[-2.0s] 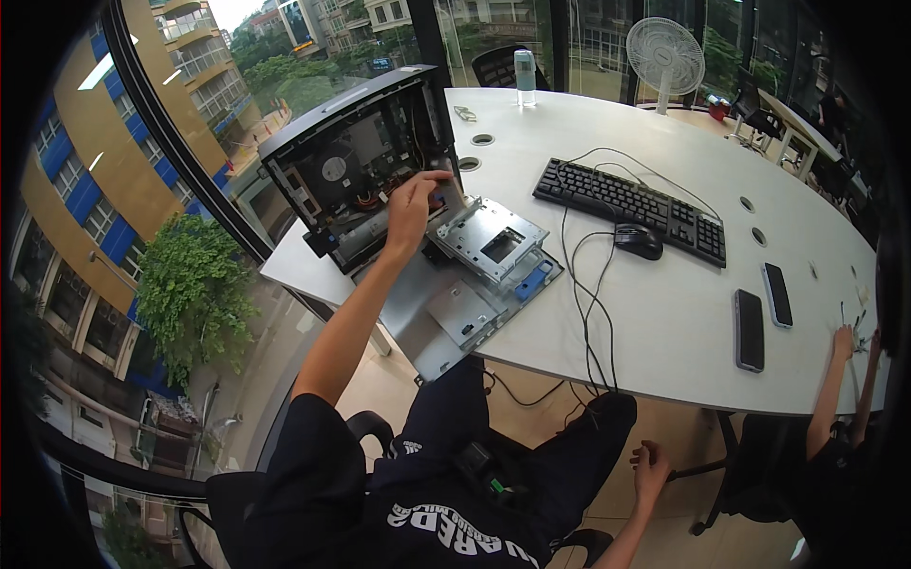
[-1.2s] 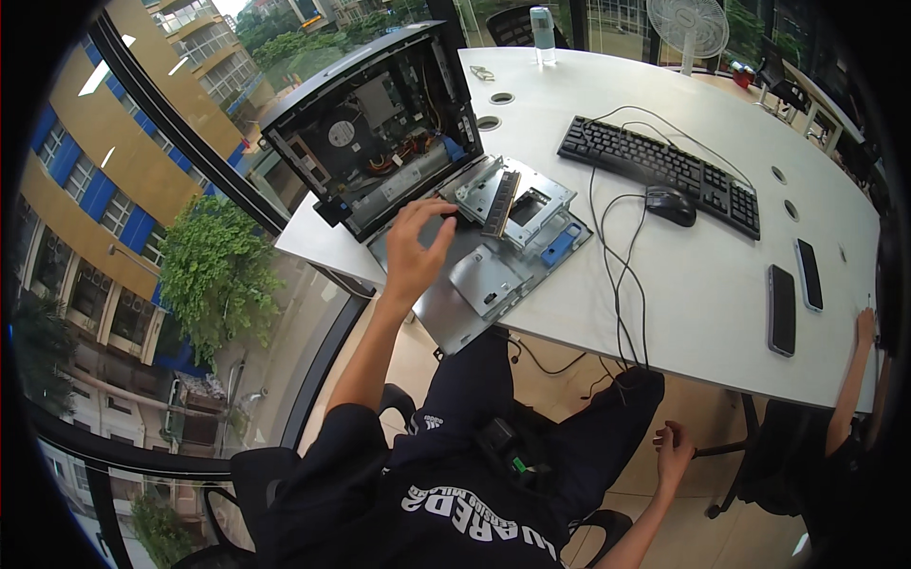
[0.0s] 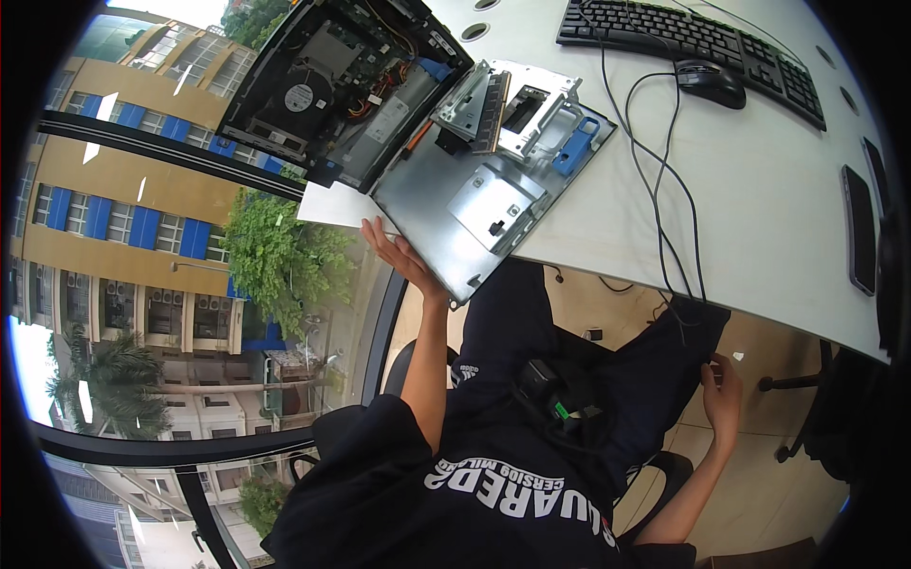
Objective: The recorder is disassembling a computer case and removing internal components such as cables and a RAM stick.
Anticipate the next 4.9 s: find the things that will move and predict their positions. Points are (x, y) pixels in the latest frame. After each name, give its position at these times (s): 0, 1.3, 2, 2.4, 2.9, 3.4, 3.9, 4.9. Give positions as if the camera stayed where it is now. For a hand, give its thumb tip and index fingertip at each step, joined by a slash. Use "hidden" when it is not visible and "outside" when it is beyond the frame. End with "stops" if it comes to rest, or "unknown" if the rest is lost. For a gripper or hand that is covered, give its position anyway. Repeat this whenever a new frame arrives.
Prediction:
left hand: (398, 238)/(377, 218) (414, 226)/(380, 217) (411, 228)/(380, 217) (407, 229)/(379, 217) (410, 227)/(379, 217) (410, 227)/(379, 217) (412, 225)/(379, 216) (432, 176)/(440, 192)

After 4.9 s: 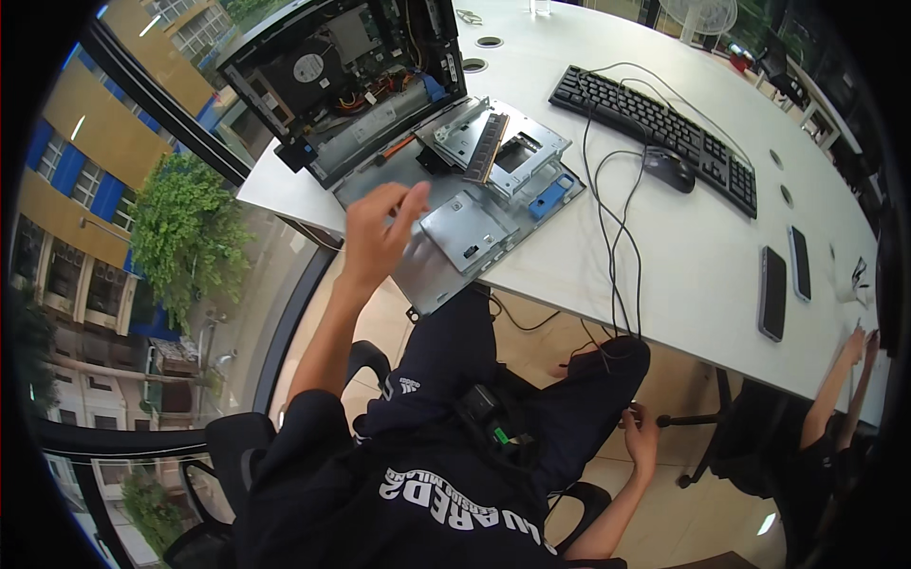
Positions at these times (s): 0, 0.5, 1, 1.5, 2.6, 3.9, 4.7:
black RAM stick: (487, 148) (490, 145) (556, 264) (560, 297) (562, 296) (587, 400) (569, 399)
left hand: (413, 190)/(412, 208) (472, 170)/(470, 187) (521, 331)/(525, 332) (544, 345)/(544, 350) (535, 330)/(575, 348) (555, 427)/(548, 428) (533, 394)/(531, 396)
right hand: (626, 413)/(631, 405) (625, 410)/(631, 404) (625, 412)/(631, 404) (622, 412)/(628, 404) (624, 413)/(629, 406) (621, 409)/(620, 408) (602, 405)/(594, 410)

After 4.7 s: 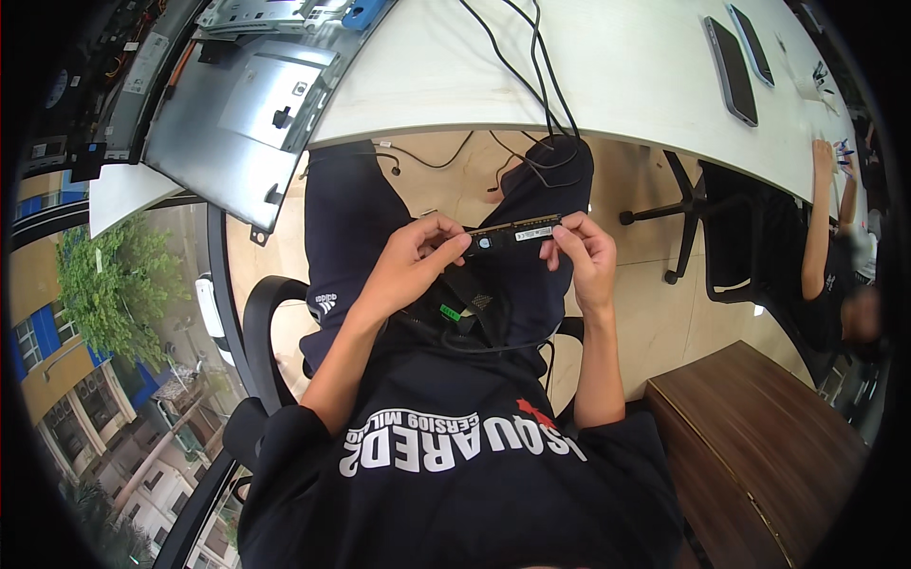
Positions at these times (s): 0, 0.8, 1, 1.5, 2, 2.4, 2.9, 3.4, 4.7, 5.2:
black RAM stick: (512, 235) (500, 235) (497, 235) (489, 236) (493, 204) (517, 217) (520, 223) (522, 222) (517, 221) (482, 268)
left hand: (466, 244)/(465, 246) (473, 235)/(473, 225) (471, 231)/(470, 216) (469, 223)/(463, 199) (490, 267)/(496, 256) (483, 271)/(499, 257) (481, 277)/(505, 257) (484, 276)/(504, 259) (488, 271)/(501, 259) (458, 252)/(474, 255)
right hand: (557, 228)/(550, 237) (554, 238)/(551, 244) (549, 244)/(544, 244) (537, 261)/(533, 257) (503, 273)/(509, 272) (505, 275)/(505, 283) (505, 275)/(502, 286) (507, 275)/(506, 286) (505, 277)/(506, 289) (494, 280)/(485, 264)

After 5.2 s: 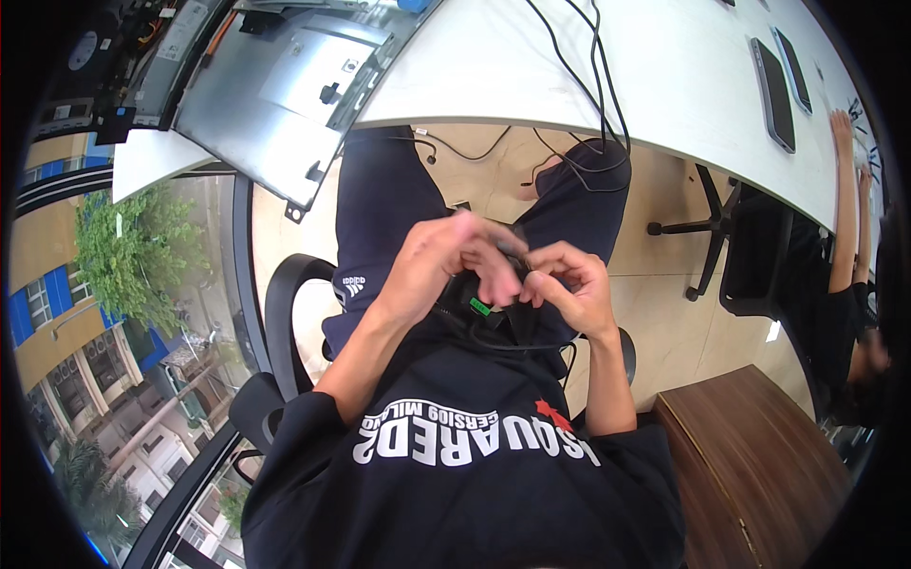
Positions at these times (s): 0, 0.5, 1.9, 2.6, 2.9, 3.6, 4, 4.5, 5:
black RAM stick: (518, 263) (498, 233) hidden hidden outside hidden hidden hidden hidden
left hand: (498, 245)/(513, 250) (493, 271)/(476, 197) unknown
right hand: (528, 276)/(519, 260) (541, 250)/(531, 248) unknown

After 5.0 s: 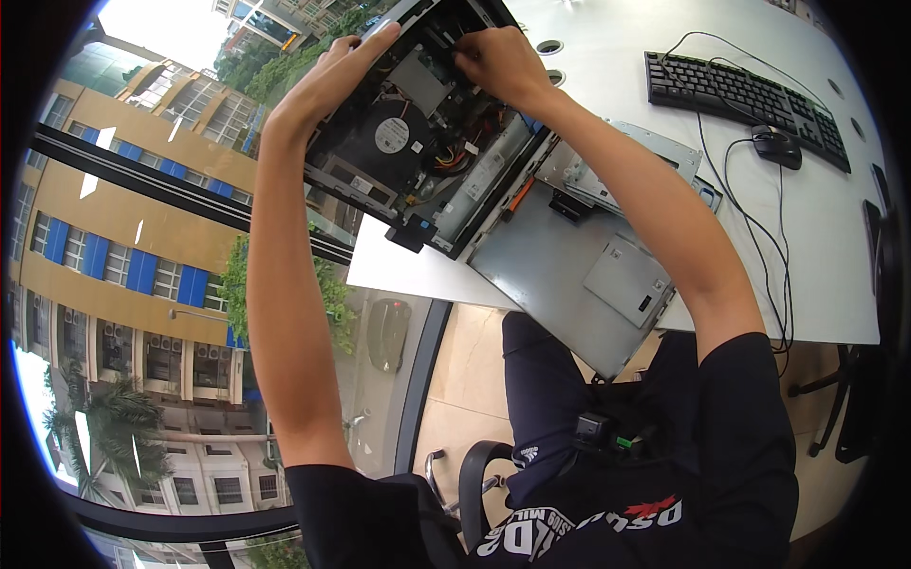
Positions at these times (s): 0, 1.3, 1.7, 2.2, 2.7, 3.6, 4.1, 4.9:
left hand: (389, 35)/(355, 45) (389, 39)/(355, 39) (387, 36)/(359, 44) (391, 30)/(352, 44) outside/(357, 18) outside/(383, 23) outside/(391, 17) outside/(396, 19)
right hand: (458, 55)/(457, 48) (456, 59)/(456, 50) (450, 57)/(459, 57) (457, 53)/(463, 53) (452, 59)/(457, 55) (452, 63)/(455, 62) (436, 38)/(448, 39) (478, 85)/(486, 82)

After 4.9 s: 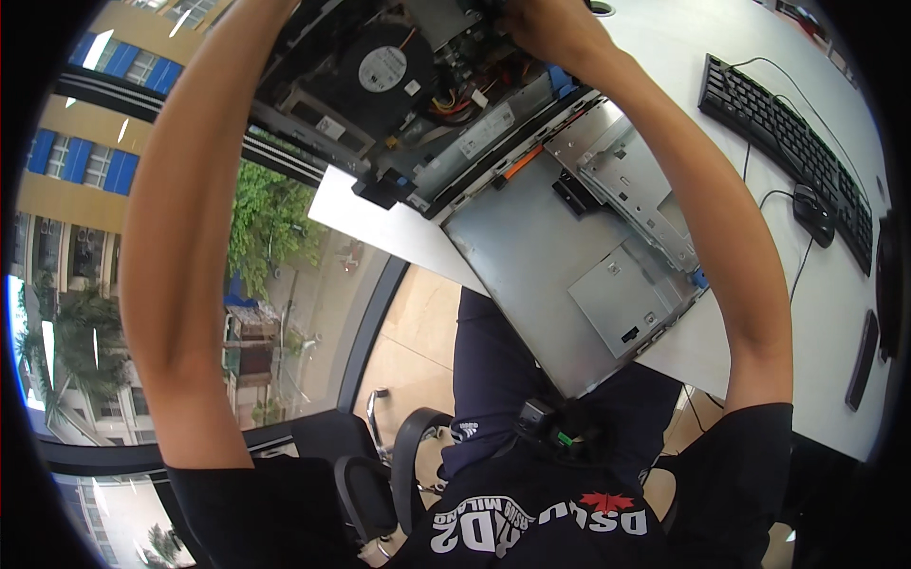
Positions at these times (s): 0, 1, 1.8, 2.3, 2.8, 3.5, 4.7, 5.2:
right hand: (516, 25)/(526, 25) outside outside outside outside outside outside outside

